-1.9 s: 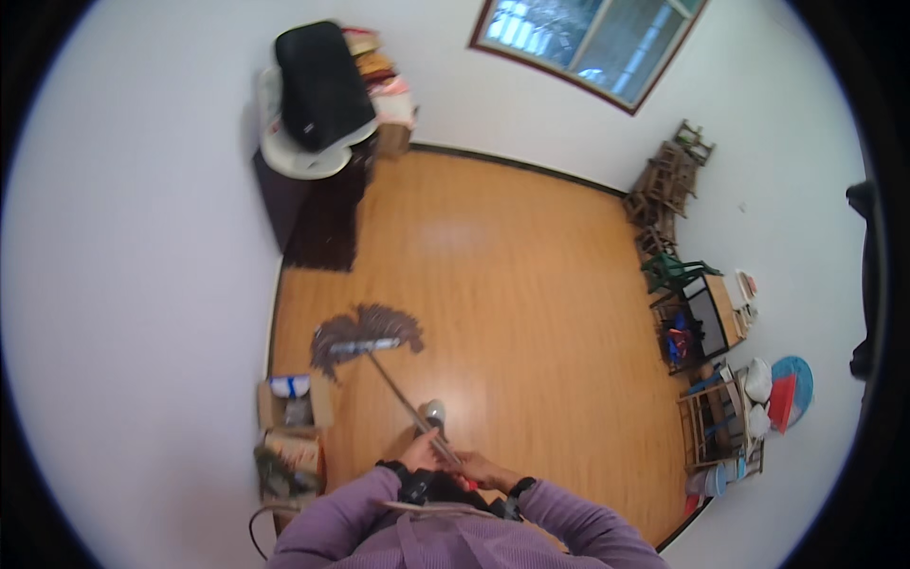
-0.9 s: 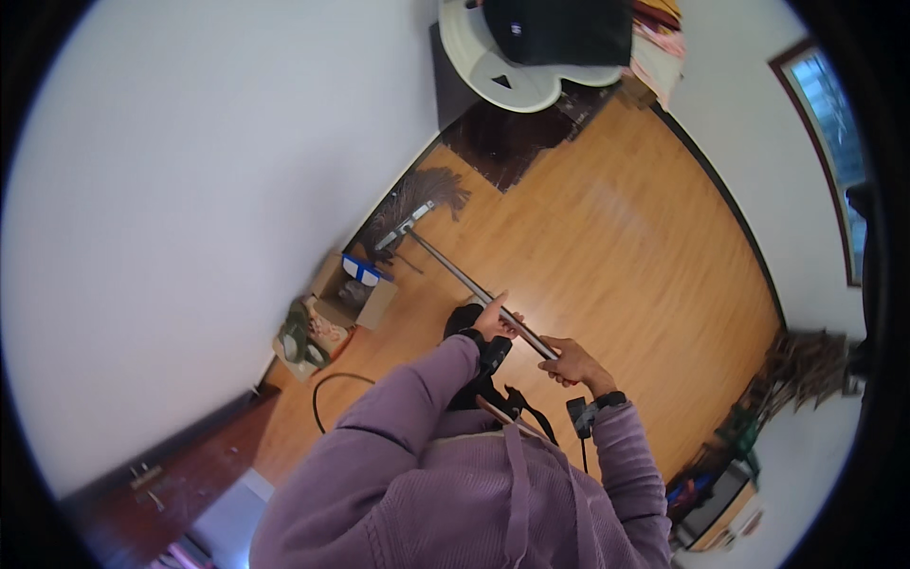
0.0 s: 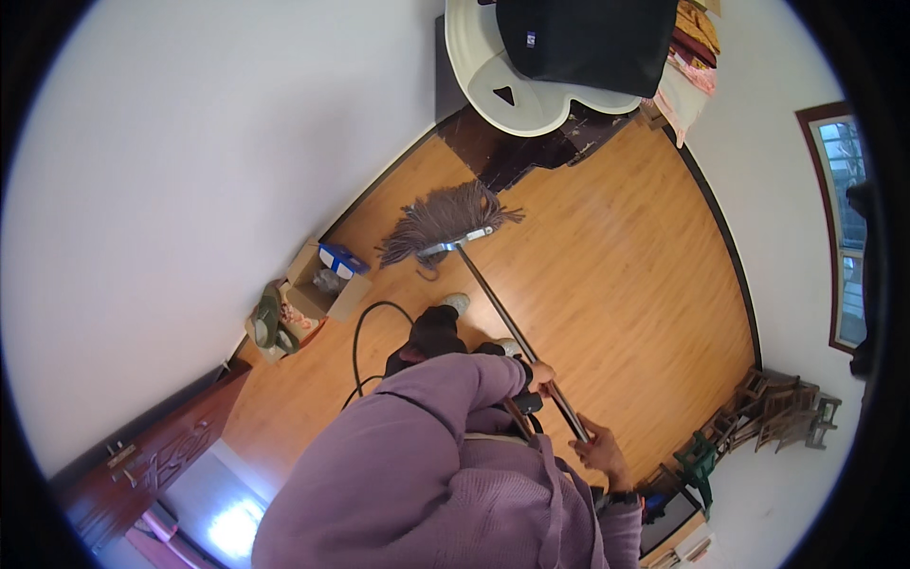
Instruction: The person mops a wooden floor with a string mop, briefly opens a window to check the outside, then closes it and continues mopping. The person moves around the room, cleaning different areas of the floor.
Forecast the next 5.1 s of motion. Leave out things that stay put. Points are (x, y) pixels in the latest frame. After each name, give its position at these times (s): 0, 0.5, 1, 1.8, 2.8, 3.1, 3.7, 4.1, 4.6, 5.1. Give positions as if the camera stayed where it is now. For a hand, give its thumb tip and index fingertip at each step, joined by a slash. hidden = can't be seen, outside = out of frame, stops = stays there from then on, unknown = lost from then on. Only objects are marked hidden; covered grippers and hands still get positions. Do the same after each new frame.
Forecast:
string mop with metal handle: (455, 242) (423, 192) (444, 244) (463, 299) (613, 213) (589, 235) (543, 319) (541, 353) (600, 284) (637, 234)
left hand: (557, 374)/(555, 379) (504, 292)/(506, 298) (538, 351)/(540, 360) (522, 376)/(526, 376) (542, 340)/(538, 338) (502, 373)/(499, 378) (468, 443)/(448, 450) (460, 450)/(442, 453) (532, 378)/(521, 388) (575, 325)/(569, 338)
right hand: (573, 443)/(580, 417) (531, 364)/(535, 338) (561, 428)/(566, 402) (558, 435)/(559, 410) (593, 342)/(602, 338) (525, 401)/(520, 404) (435, 502)/(434, 501) (421, 504)/(428, 494) (515, 415)/(517, 408) (566, 347)/(567, 339)

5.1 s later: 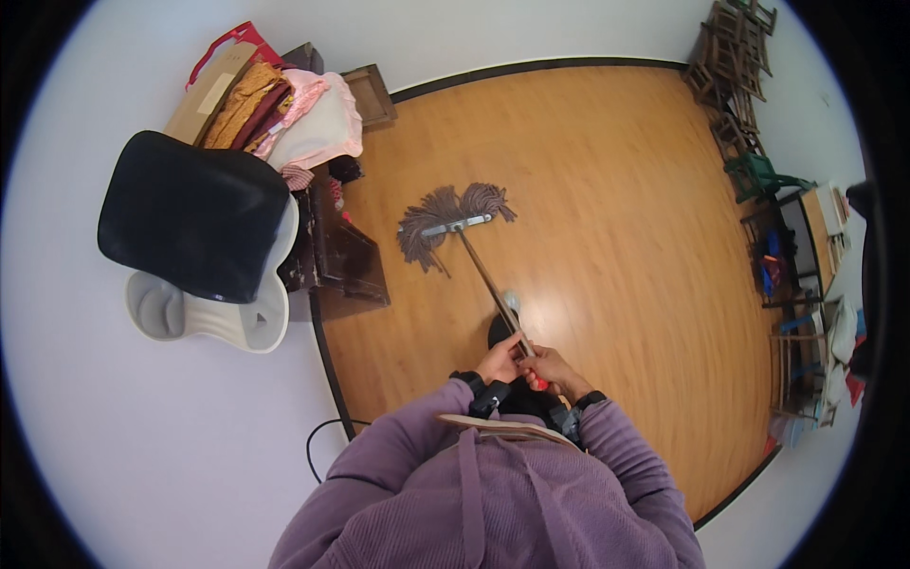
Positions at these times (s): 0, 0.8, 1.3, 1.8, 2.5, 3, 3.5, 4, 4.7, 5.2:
string mop with metal handle: (458, 226) (403, 122) (388, 93) (405, 71) (387, 71) (367, 94) (421, 90) (403, 86) (409, 72) (511, 52)
brown wooden cabinet door: (370, 97) (370, 97) (370, 97) (370, 97) (347, 117) stops
left hand: (517, 331)/(528, 341) (459, 192)/(474, 192) (483, 109)/(494, 115) (485, 80)/(502, 89) (458, 57)/(472, 61) (441, 98)/(457, 95) (531, 86)/(535, 89) (503, 111)/(504, 111) (504, 119)/(511, 119) (579, 125)/(582, 130)
right hand: (521, 363)/(516, 356) (473, 196)/(472, 197) (492, 113)/(488, 115) (542, 56)/(536, 58) outside (524, 21)/(510, 28) (553, 20)/(547, 27) (531, 65)/(521, 66) (524, 92)/(517, 90) (596, 127)/(601, 129)

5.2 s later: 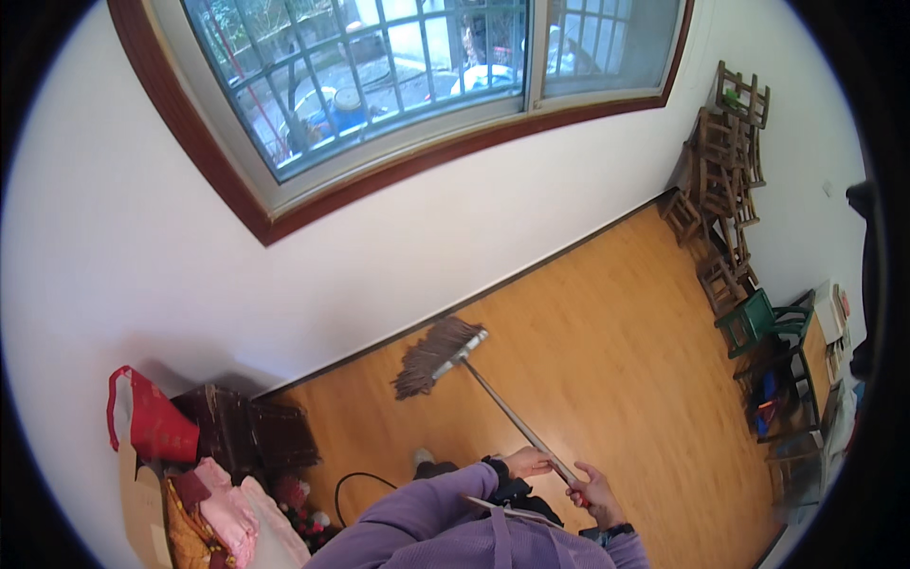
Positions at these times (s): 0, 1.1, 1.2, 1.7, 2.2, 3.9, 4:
string mop with metal handle: (459, 354) (509, 285) (511, 286) (525, 278) (521, 287) (535, 278) (536, 277)
left hand: (550, 455)/(554, 456) (328, 213)/(331, 196) (334, 187)/(336, 162) (387, 71)/(401, 33) (389, 78)/(409, 39) (415, 335)/(426, 332) (410, 334)/(423, 327)
right hand: (569, 483)/(577, 465) (501, 395)/(503, 403) (496, 384)/(495, 392) (520, 363)/(520, 369) (535, 360)/(529, 368) (457, 322)/(452, 329) (457, 320)/(452, 327)

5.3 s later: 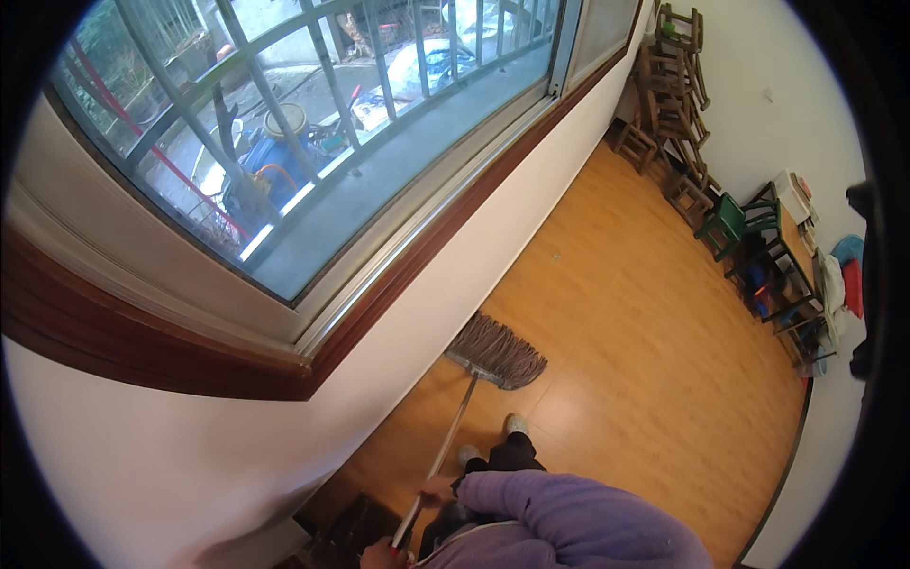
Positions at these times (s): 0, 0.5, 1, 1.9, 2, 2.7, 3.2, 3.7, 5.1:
string mop with metal handle: (478, 370) (525, 321) (555, 274) (562, 265) (560, 266) (545, 282) (557, 284) stops
left hand: (404, 548)/(397, 547) (433, 467)/(422, 471) (487, 377)/(466, 386) (465, 366)/(455, 350) (440, 369)/(427, 348) (373, 355)/(358, 335) (432, 292)/(418, 266) (414, 281)/(416, 273) (379, 310)/(377, 302)
right hand: (411, 491)/(415, 493) (442, 422)/(444, 427) (472, 363)/(470, 372) (564, 338)/(562, 344) (564, 343)/(561, 349) (582, 341)/(580, 348) (586, 336)/(583, 346) (585, 343)/(582, 354) (575, 354)/(574, 363)

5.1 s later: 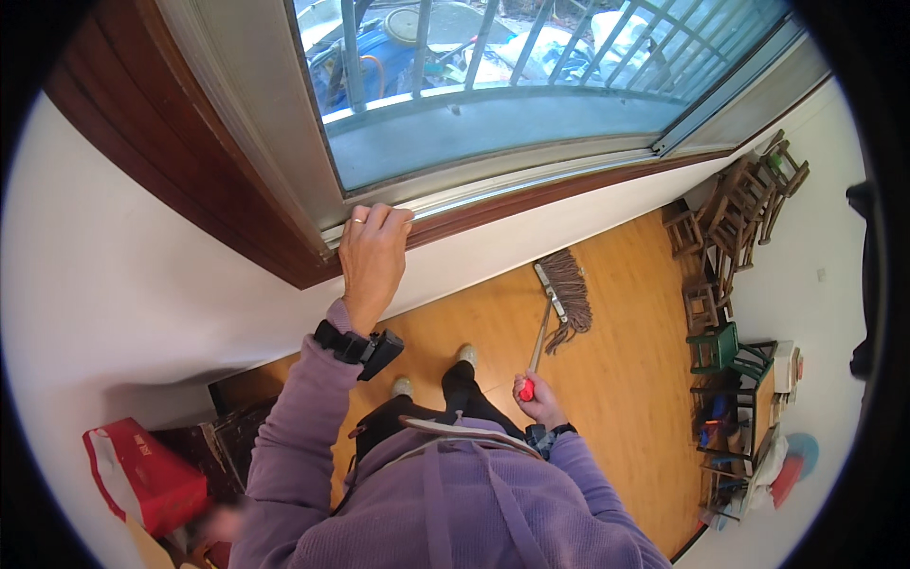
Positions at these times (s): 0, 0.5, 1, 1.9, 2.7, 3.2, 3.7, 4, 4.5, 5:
string mop with metal handle: (552, 294) (547, 286) (545, 285) (499, 308) (498, 341) (520, 330) (593, 293) (631, 282) (631, 280) (626, 286)
left hand: (406, 224)/(409, 217) (414, 237)/(417, 216) (428, 238)/(417, 209) (414, 226)/(412, 189) (372, 17)/outside (356, 27)/outside (411, 34)/outside (521, 112)/(529, 64) (567, 186)/(573, 152) (726, 27)/(714, 17)
right hand: (528, 368)/(522, 375) (526, 375)/(518, 380) (532, 372)/(524, 377) (497, 472)/(504, 462) (497, 480)/(496, 478) (577, 371)/(576, 376) (670, 344)/(668, 350) (696, 336)/(694, 337) (668, 334)/(667, 335) (648, 325)/(646, 322)

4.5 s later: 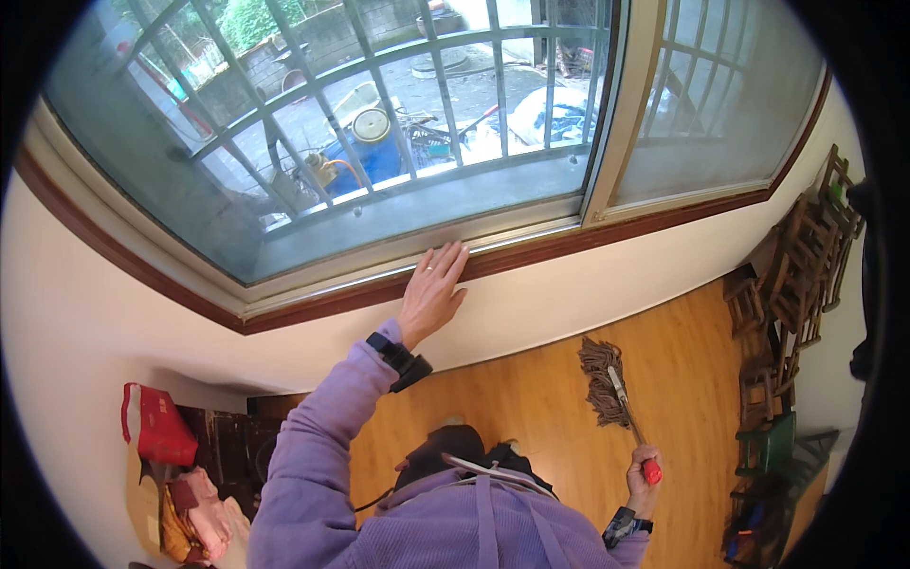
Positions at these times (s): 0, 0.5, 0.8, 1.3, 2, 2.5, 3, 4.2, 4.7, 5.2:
string mop with metal handle: (614, 384) (616, 389) (610, 397) (611, 398) (611, 402) (616, 401) (619, 398) (594, 372) (579, 370) (569, 371)
left hand: (463, 289)/(462, 251) (571, 1)/outside outside outside outside outside unknown
right hand: (655, 451)/(654, 452) (639, 436)/(637, 433) (632, 451)/(627, 441) (618, 452)/(612, 442) (612, 453)/(605, 442) (608, 456)/(600, 443) (606, 461)/(597, 447) (594, 395)/(582, 401) (580, 386)/(573, 394) (576, 387)/(572, 395)

